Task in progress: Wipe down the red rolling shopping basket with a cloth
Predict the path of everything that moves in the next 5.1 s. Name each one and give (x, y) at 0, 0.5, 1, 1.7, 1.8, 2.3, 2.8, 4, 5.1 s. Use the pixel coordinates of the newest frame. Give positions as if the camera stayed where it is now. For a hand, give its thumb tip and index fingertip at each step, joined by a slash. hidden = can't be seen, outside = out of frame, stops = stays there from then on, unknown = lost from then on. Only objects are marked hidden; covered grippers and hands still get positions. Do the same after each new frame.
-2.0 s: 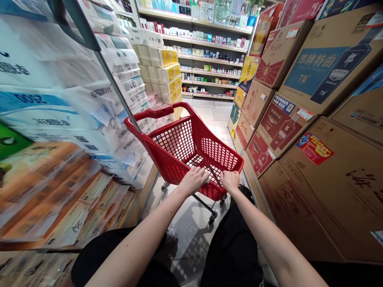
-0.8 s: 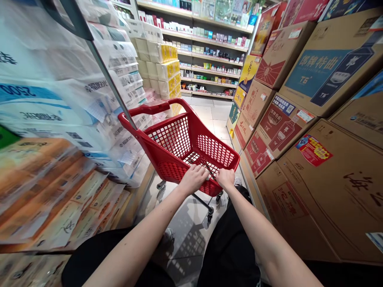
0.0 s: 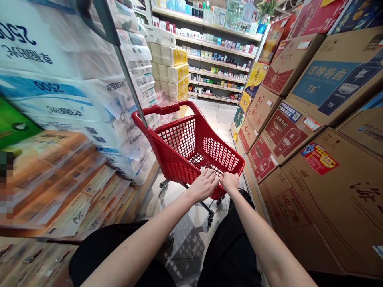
red rolling shopping basket: (191, 151) (190, 150) (191, 150) (191, 149) (191, 149) (189, 150) (182, 149) stops
small white cloth: (214, 177) (200, 167) (186, 158) (192, 163) (187, 161) hidden hidden (173, 157) (174, 153)
left hand: (216, 186)/(217, 180) (210, 179)/(209, 178) (198, 170)/(200, 168) (191, 164)/(193, 162) (188, 162)/(190, 160) (191, 163)/(192, 162) (201, 167)/(199, 167) (172, 160)/(175, 158) (171, 161)/(180, 156)
right hand: (224, 175)/(223, 179) (223, 175)/(224, 179) (223, 175)/(223, 179) (224, 174)/(224, 178) (224, 174)/(224, 178) (225, 173)/(224, 177) (214, 165)/(216, 171) (216, 163)/(219, 168) (217, 161)/(218, 167)

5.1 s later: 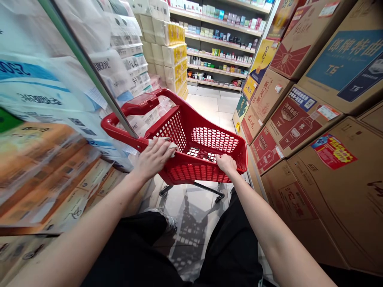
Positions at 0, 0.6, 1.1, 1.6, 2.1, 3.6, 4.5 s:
small white cloth: (171, 147) (167, 146) (157, 143) (155, 145) (162, 153) (187, 158) (195, 161)
left hand: (167, 156)/(177, 150) (169, 158)/(176, 151) (157, 155)/(163, 146) (161, 156)/(163, 148) (162, 156)/(163, 152) (186, 155)/(182, 158) (198, 162)/(187, 167)

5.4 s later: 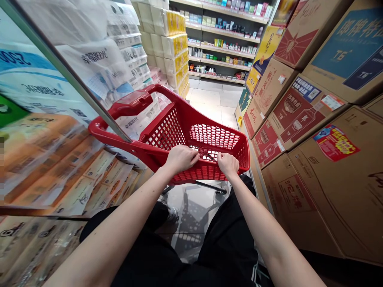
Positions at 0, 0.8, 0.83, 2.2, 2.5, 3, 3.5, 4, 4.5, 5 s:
small white cloth: hidden hidden hidden (168, 145) (174, 145) (193, 149) (203, 153) (213, 158) (186, 152) (206, 158)
left hand: (199, 155)/(192, 160) (199, 159)/(202, 150) (198, 158)/(199, 150) (165, 145)/(167, 145) (173, 146)/(172, 148) (190, 152)/(189, 154) (203, 158)/(203, 157) (208, 166)/(214, 156) (183, 153)/(185, 150) (203, 161)/(203, 157)

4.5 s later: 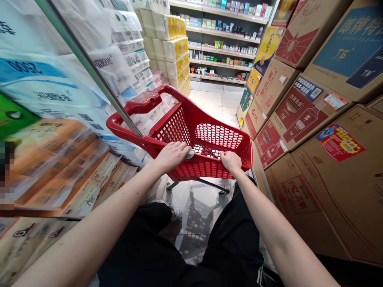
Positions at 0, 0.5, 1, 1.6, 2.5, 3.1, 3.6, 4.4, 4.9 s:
red rolling shopping basket: (185, 136) (183, 137) (181, 138) (179, 138) (178, 136) (182, 137) (180, 136) (173, 138) (170, 138)
small white cloth: (189, 153) (209, 158) (199, 157) (194, 155) (196, 154) (219, 156) (221, 158) (215, 159) (223, 160)
left hand: (186, 154)/(188, 151) (205, 162)/(206, 158) (197, 160)/(195, 155) (181, 153)/(176, 153) (178, 149)/(175, 149) (187, 152)/(183, 151) (183, 151)/(180, 151) (178, 151)/(175, 150) (177, 152)/(175, 151)
right hand: (223, 152)/(223, 158) (222, 151)/(219, 158) (204, 153)/(202, 149) (190, 159)/(192, 148) (196, 156)/(198, 150) (219, 157)/(220, 153) (220, 160)/(222, 154) (213, 160)/(216, 154) (222, 162)/(224, 157)

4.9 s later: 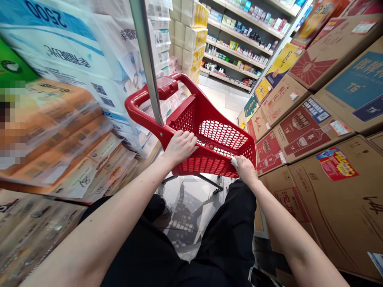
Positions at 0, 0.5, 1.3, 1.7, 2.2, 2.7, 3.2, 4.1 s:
small white cloth: (234, 161) (234, 159) (220, 150) (217, 147) (227, 153) (224, 152) (213, 147) (212, 147)
right hand: (234, 163)/(236, 158) (231, 160)/(234, 155) (218, 152)/(222, 148) (215, 149)/(219, 146) (225, 155)/(228, 149) (221, 153)/(225, 148) (210, 149)/(213, 145) (210, 148)/(213, 148)

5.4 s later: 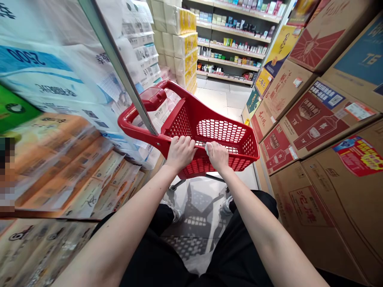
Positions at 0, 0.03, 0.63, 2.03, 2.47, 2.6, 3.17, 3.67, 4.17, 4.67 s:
red rolling shopping basket: (190, 133) (191, 133) (190, 133) (191, 133) (191, 133) (190, 134) (191, 137) (194, 137) (195, 138) (202, 140)
small white cloth: (207, 147) (207, 147) (206, 147) (205, 147) (206, 145) (207, 145) (212, 146) (211, 147) (195, 141) (198, 143)
left hand: (196, 148)/(193, 147) (196, 148)/(193, 147) (195, 149)/(192, 148) (196, 150)/(192, 149) (196, 149)/(193, 149) (196, 150)/(193, 149) (168, 147)/(167, 139) (164, 132)/(152, 133) (167, 131)/(158, 135) (179, 134)/(169, 139)
right hand: (209, 144)/(210, 147) (208, 145)/(210, 148) (208, 143)/(209, 148) (208, 142)/(210, 148) (210, 139)/(208, 147) (210, 140)/(209, 147) (217, 140)/(215, 148) (214, 143)/(213, 147) (197, 140)/(198, 144) (202, 143)/(204, 143)

